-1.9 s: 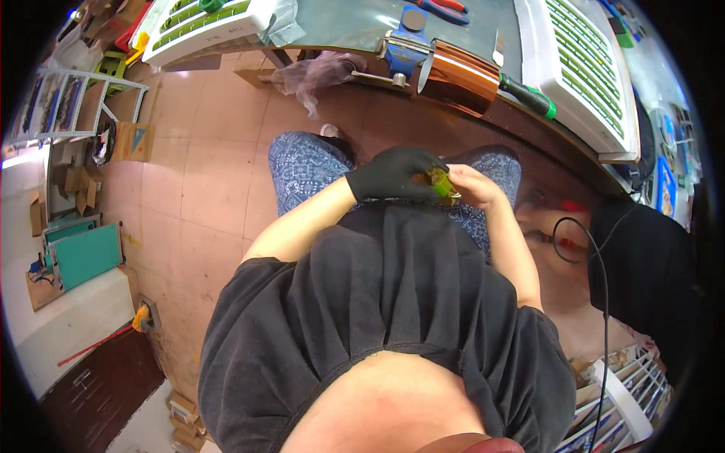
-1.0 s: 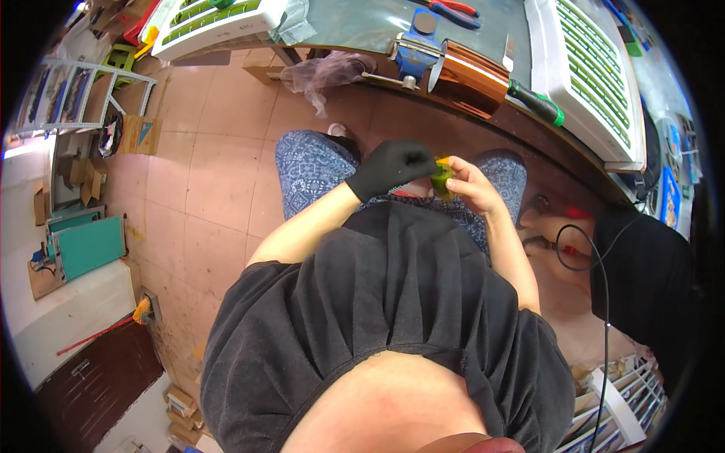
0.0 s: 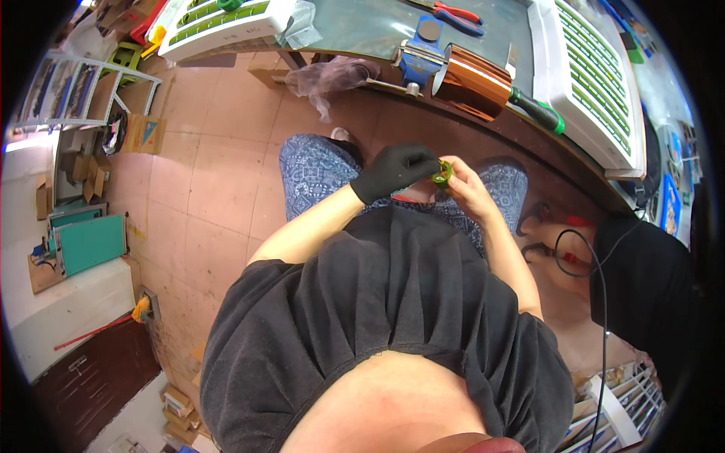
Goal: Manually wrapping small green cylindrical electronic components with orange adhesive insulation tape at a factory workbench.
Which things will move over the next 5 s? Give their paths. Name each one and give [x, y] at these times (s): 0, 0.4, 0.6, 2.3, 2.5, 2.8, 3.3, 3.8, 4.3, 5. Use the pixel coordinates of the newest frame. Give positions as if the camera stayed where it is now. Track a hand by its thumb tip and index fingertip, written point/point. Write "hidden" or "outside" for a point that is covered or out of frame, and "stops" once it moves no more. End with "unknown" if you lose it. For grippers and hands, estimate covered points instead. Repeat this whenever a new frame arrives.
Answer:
left hand: [431, 168]/[431, 163] [432, 196]/[439, 182] [426, 198]/[432, 191] [423, 167]/[427, 157] [430, 181]/[436, 164] [430, 185]/[434, 167] [427, 181]/[427, 172] [427, 170]/[426, 164] [432, 167]/[429, 161] [432, 188]/[429, 177]
right hand: [447, 179]/[440, 164] [446, 185]/[446, 167] [441, 191]/[437, 176] [436, 186]/[435, 153] [437, 188]/[434, 156] [436, 191]/[432, 159] [432, 188]/[433, 160] [423, 177]/[440, 159] [433, 173]/[449, 158] [435, 171]/[431, 157]

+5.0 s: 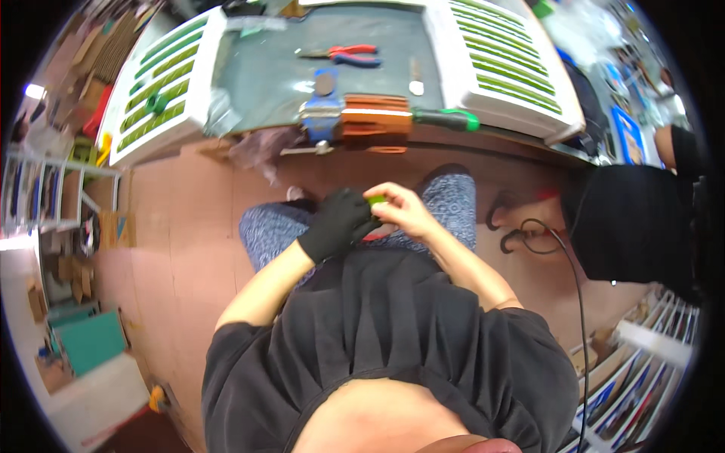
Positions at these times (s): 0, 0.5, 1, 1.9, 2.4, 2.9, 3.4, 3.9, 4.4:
green cylindrical component: [376, 205] [374, 209] [360, 223] [340, 215] [289, 227] [218, 161] [170, 112] [144, 82] [144, 82]
green cylindrical component: [137, 86] [137, 86] [137, 86] [137, 86] [137, 86] [137, 87] [136, 88] [136, 88] [352, 217]
left hand: [377, 226]/[371, 217] [354, 209]/[348, 201] [369, 237]/[375, 220] [358, 210]/[358, 194] [328, 219]/[332, 210] [150, 69]/[139, 81] [153, 86]/[153, 88] [130, 87]/[125, 89] [346, 216]/[344, 210]
right hand: [375, 209]/[368, 197] [379, 204]/[369, 197] [364, 234]/[363, 208] [360, 218]/[361, 199] [344, 212]/[334, 202] [370, 211]/[367, 206] [374, 218]/[373, 215] [372, 215]/[373, 212] [357, 217]/[344, 203]

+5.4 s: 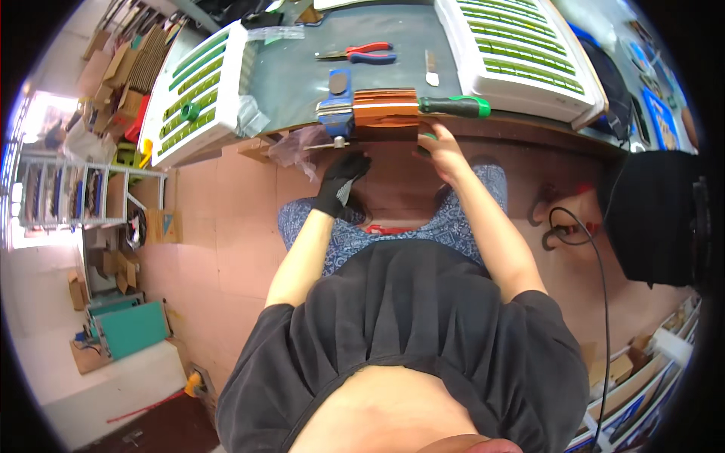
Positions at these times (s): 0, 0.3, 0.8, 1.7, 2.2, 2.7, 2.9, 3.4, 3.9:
green cylindrical component: [427, 142] [416, 136] [411, 159] [428, 207] [398, 193] [399, 193] [399, 194] stops
left hand: [360, 167]/[362, 155] [342, 187]/[345, 174] [357, 179]/[357, 164] [393, 192]/[392, 192] [398, 208]/[394, 208] [401, 207]/[394, 204] [401, 207]/[393, 202] [401, 212]/[397, 197] [402, 211]/[398, 197]
right hand: [413, 135]/[415, 122] [401, 126]/[396, 122] [399, 151]/[397, 149] [425, 184]/[421, 193] [404, 184]/[395, 184] [407, 182]/[398, 183] [407, 184]/[397, 185] [408, 188]/[399, 193] [423, 193]/[411, 193]

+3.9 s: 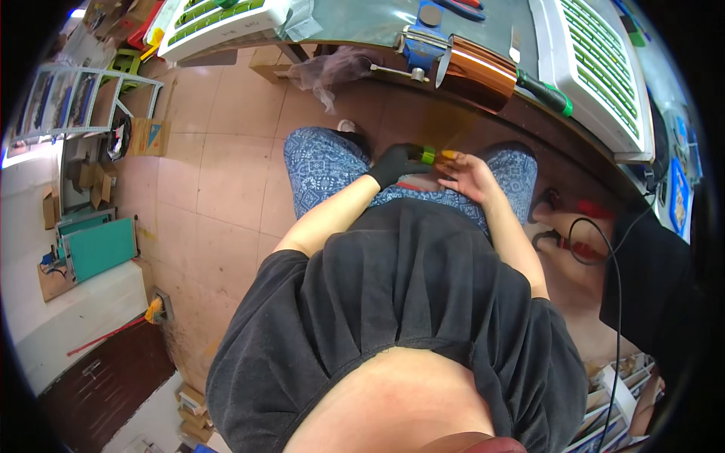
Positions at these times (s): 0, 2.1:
green cylindrical component: [428, 155] [451, 140]
left hand: [430, 169]/[426, 153] [447, 144]/[451, 138]

